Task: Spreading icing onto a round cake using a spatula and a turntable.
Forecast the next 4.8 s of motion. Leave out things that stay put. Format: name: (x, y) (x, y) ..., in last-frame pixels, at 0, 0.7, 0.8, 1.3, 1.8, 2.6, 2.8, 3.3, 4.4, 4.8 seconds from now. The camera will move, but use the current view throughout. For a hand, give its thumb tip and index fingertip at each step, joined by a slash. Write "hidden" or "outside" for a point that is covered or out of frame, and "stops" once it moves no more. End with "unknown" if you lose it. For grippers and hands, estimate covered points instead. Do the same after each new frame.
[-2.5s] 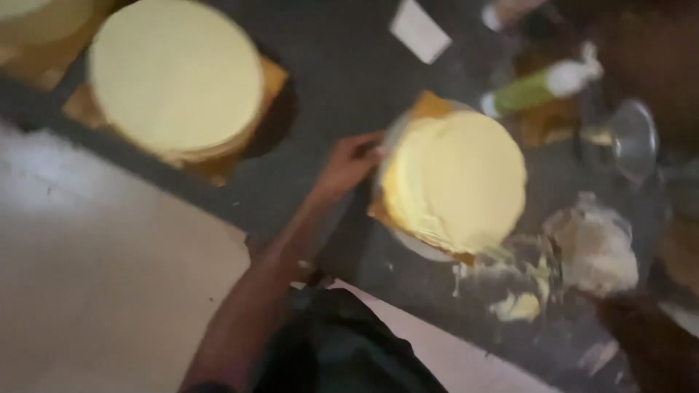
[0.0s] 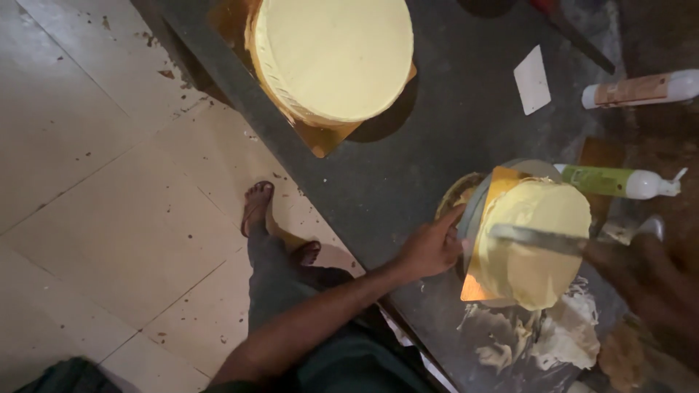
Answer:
long metal icing spatula: (552, 241) (551, 230) (563, 215) (557, 233) (551, 249) (550, 241) (551, 239) (546, 246) (539, 272) (537, 274)
left hand: (462, 246)/(464, 203) (465, 247)/(464, 203) (463, 246)/(466, 202) (461, 261)/(464, 238) (462, 255)/(464, 228) (443, 193)/(462, 210) (431, 203)/(455, 211) (431, 187)/(454, 190) (433, 160)/(469, 170) (427, 165)/(454, 168)
right hand: (626, 287)/(592, 251) (605, 278)/(579, 242) (605, 278)/(577, 242) unknown

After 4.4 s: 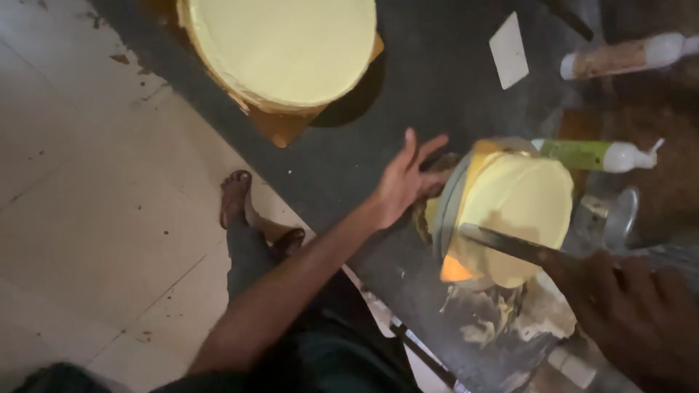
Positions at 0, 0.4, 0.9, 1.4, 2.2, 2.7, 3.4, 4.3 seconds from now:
long metal icing spatula: (524, 250) (523, 252) (523, 252) (522, 251) (518, 256) (527, 249) (540, 244) hidden
round yellow iced cake on gold board: (513, 218) (511, 220) (512, 217) (511, 221) (509, 227) (514, 221) (517, 225) (495, 220)
left hand: (411, 142)/(448, 150) (405, 149)/(433, 149) (408, 178)/(430, 168) (404, 169)/(429, 169) (386, 156)/(416, 151) (412, 186)/(424, 171) (414, 201)/(430, 202) (427, 222)/(411, 208)
right hand: (597, 290)/(547, 247) (582, 302)/(555, 253) (590, 300)/(552, 249) (588, 296)/(548, 249) (579, 302)/(543, 254) (585, 295)/(556, 249) (594, 298)/(562, 251) (397, 383)/(403, 372)

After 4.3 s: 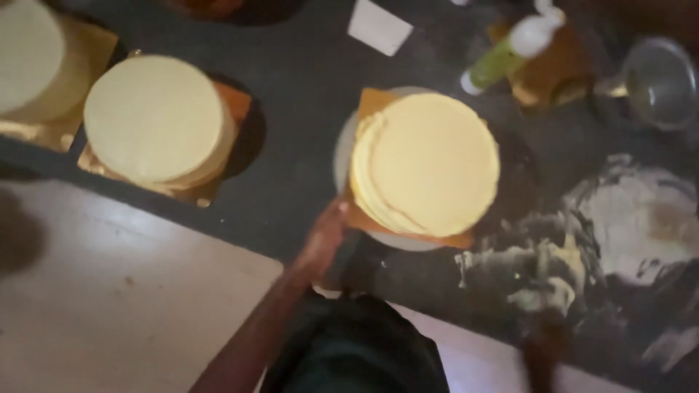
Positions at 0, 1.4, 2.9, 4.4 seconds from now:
long metal icing spatula: hidden (469, 272) hidden (465, 313)
round yellow iced cake on gold board: (424, 166) (402, 167) (408, 160) (416, 172)
grey round cake turntable: (408, 172) (392, 182) (400, 174) (410, 184)
left hand: (344, 205)/(350, 201) (303, 202)/(318, 199) (329, 207)/(335, 202) (346, 241)/(351, 205)
right hand: (474, 379)/(473, 364) (478, 312)/(482, 282) unknown

